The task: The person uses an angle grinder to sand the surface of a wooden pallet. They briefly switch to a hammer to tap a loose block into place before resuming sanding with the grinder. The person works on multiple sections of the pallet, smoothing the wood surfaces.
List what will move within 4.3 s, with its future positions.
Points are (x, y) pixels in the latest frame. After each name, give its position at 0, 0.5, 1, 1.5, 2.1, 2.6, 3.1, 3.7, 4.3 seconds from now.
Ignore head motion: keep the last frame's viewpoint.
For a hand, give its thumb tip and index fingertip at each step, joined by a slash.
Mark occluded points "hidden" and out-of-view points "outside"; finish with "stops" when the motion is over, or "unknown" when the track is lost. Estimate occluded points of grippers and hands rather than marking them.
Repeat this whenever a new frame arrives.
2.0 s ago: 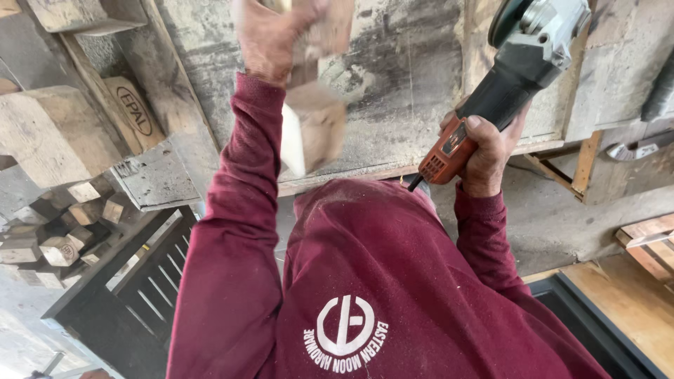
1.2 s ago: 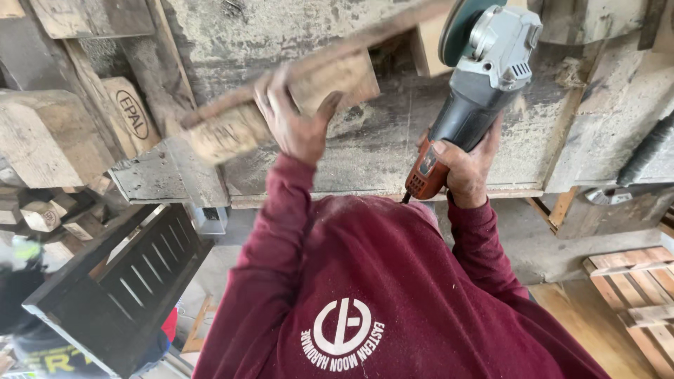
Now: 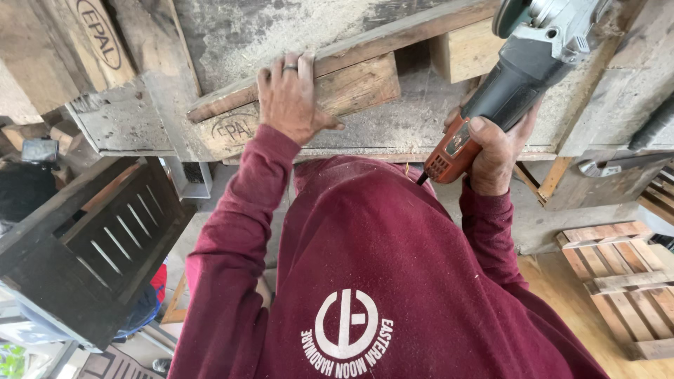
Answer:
angle grinder with green disc: (513, 81) (513, 83) (502, 96) (498, 128) (499, 120) (481, 96) (471, 105) (532, 199) (662, 119)
pallet plank with three wooden blocks: (348, 68) (355, 46) (360, 59) (377, 46) outside outside outside (364, 1) (364, 1)
left hand: (342, 128)/(306, 58) (294, 70)/(295, 68) (306, 73)/(318, 40) (320, 60)/(339, 28) (371, 55)/outside (374, 44)/outside (369, 45)/outside (497, 215)/(517, 187) (623, 160)/(633, 126)
right hand: (476, 119)/(512, 72) (475, 124)/(512, 74) (471, 131)/(503, 84) (464, 171)/(497, 120) (461, 157)/(499, 108) (448, 133)/(481, 85) (434, 141)/(481, 87) (505, 214)/(563, 191) (633, 142)/outside

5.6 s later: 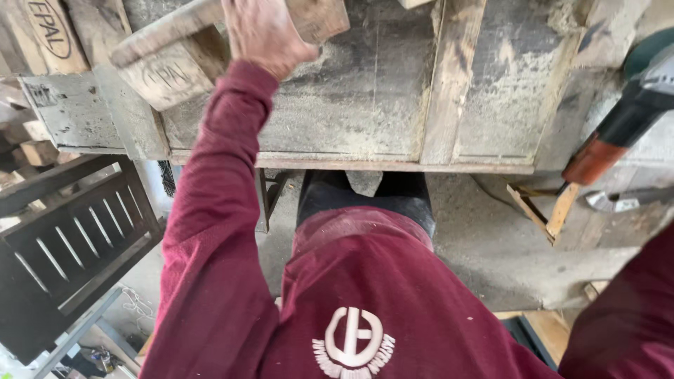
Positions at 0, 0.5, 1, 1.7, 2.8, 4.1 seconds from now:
pallet plank with three wooden blocks: (290, 13) (316, 65) (288, 89) (248, 105) stops
claw hammer with black grip: hidden (489, 171) (371, 155) (372, 143) (211, 245) (328, 167)
small dark nail: hidden hidden hidden hidden (192, 230) (251, 193)
left hand: (314, 60)/outside (313, 104)/(293, 53) (299, 109)/(249, 50) (303, 91)/(273, 85) (194, 230)/(197, 226) (245, 188)/(246, 170)

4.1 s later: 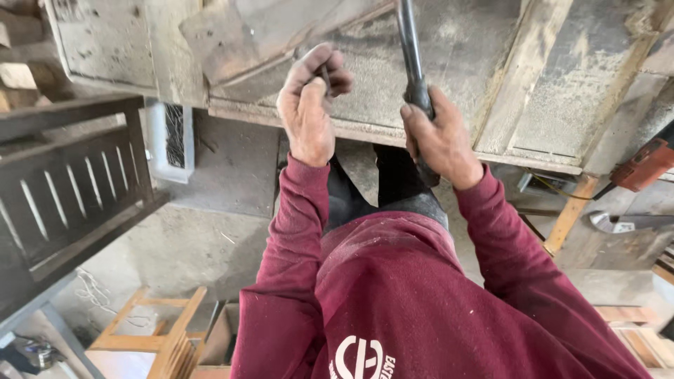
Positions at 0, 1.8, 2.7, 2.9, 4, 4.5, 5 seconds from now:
pallet plank with three wooden blocks: (300, 19) (300, 19) (300, 19) (300, 19) outside hidden hidden
claw hammer with black grip: (412, 58) (504, 26) (414, 62) (533, 53) (409, 48) (396, 112) (386, 116)
left hand: (320, 73)/(326, 46) outside outside outside outside unknown
right hand: (407, 112)/(412, 111) (448, 104)/(443, 89) (412, 103)/(413, 101) (474, 98)/(473, 83) (394, 89)/(389, 101) (407, 152)/(419, 155) (402, 141)/(413, 120)

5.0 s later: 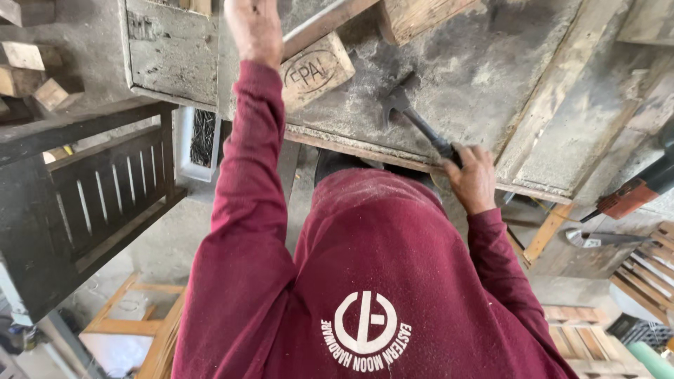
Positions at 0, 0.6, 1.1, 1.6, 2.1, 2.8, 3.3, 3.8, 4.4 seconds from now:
right hand: (444, 158)/(457, 141) (411, 22)/outside (386, 18)/outside (403, 40)/outside (401, 45)/outside (399, 41)/outside (406, 52)/outside (401, 40)/outside outside

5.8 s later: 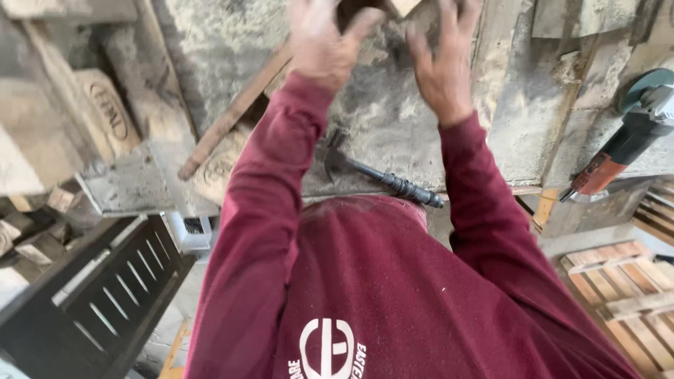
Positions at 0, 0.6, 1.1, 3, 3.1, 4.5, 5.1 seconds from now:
pallet plank with three wooden blocks: (290, 63) (251, 153) (251, 153) (247, 141) (283, 127) (308, 174) (298, 176)
claw hammer with black grip: (377, 176) (353, 186) (269, 277) (219, 243) stops
left hand: (377, 15)/outside (339, 209)/(326, 202) (278, 287)/(284, 277) (271, 133)/(267, 133) (290, 144)/(277, 129) (306, 206)/(283, 160) (330, 214)/(293, 169)
right hand: (417, 37)/(428, 4) (371, 210)/(374, 195) (290, 312)/(279, 293) (322, 169)/(317, 157) (323, 171)/(317, 161) (313, 154)/(320, 145) (442, 183)/(450, 169)

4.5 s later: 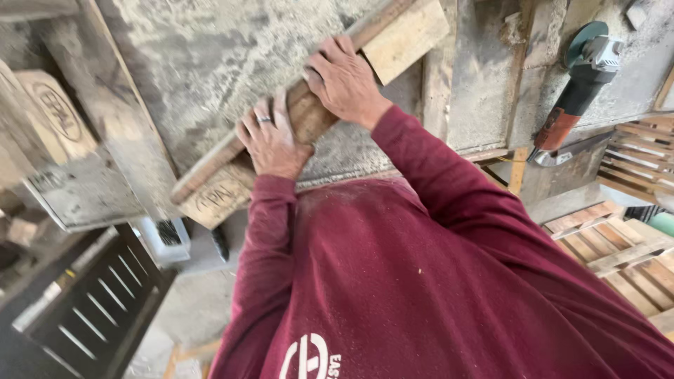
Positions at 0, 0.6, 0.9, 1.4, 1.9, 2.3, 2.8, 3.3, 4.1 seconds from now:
angle grinder with green disc: (577, 93) (577, 93) (578, 95) (604, 104) (438, 56) (337, 126) (286, 194) (286, 195) (299, 199)
left hand: (308, 144)/(278, 85) (335, 148)/(291, 92) (508, 149)/(514, 112) (523, 166)/(527, 137) (451, 159)/(451, 136) (367, 232)/(325, 206) (277, 225)/(277, 212) (273, 222)/(276, 211) (288, 227)/(287, 209)
right hand: (310, 75)/(316, 66) (451, 79)/(457, 61) (586, 115)/(632, 104) (604, 125)/(607, 117) (436, 114)/(438, 87) (321, 191)/(325, 145) (280, 258)/(271, 203) (283, 264)/(276, 202) (286, 262)/(278, 200)

